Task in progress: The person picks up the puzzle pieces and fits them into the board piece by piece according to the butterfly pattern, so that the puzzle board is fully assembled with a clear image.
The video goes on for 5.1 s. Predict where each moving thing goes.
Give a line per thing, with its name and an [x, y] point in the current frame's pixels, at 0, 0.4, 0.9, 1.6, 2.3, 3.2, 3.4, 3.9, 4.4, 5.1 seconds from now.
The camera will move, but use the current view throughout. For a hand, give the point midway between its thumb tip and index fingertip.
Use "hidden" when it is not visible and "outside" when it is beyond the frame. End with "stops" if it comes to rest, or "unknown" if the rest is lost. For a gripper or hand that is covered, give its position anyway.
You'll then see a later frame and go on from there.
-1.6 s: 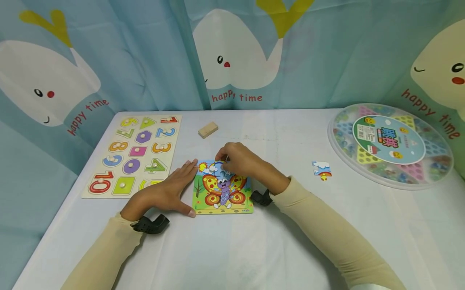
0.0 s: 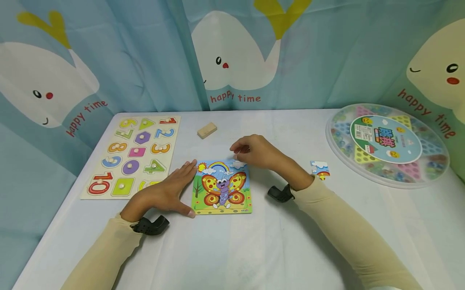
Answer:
jigsaw piece with cloud and wing tip: [320, 169] [320, 169] [320, 169] [320, 169] [320, 169] [318, 169] [318, 170] [319, 169] [317, 169] [312, 161]
right hand: [243, 155] [258, 154] [277, 146] [306, 149] [326, 159] [324, 165] [323, 168] [322, 168] [320, 165] [316, 155]

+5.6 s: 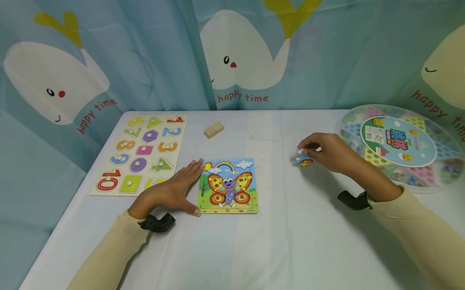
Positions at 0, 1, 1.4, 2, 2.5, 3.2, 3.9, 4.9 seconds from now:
jigsaw piece with cloud and wing tip: [304, 158] [283, 154] [273, 155] [260, 159] [247, 163] [244, 168] stops
right hand: [311, 152] [293, 145] [283, 146] [269, 151] [256, 158] [250, 162] stops

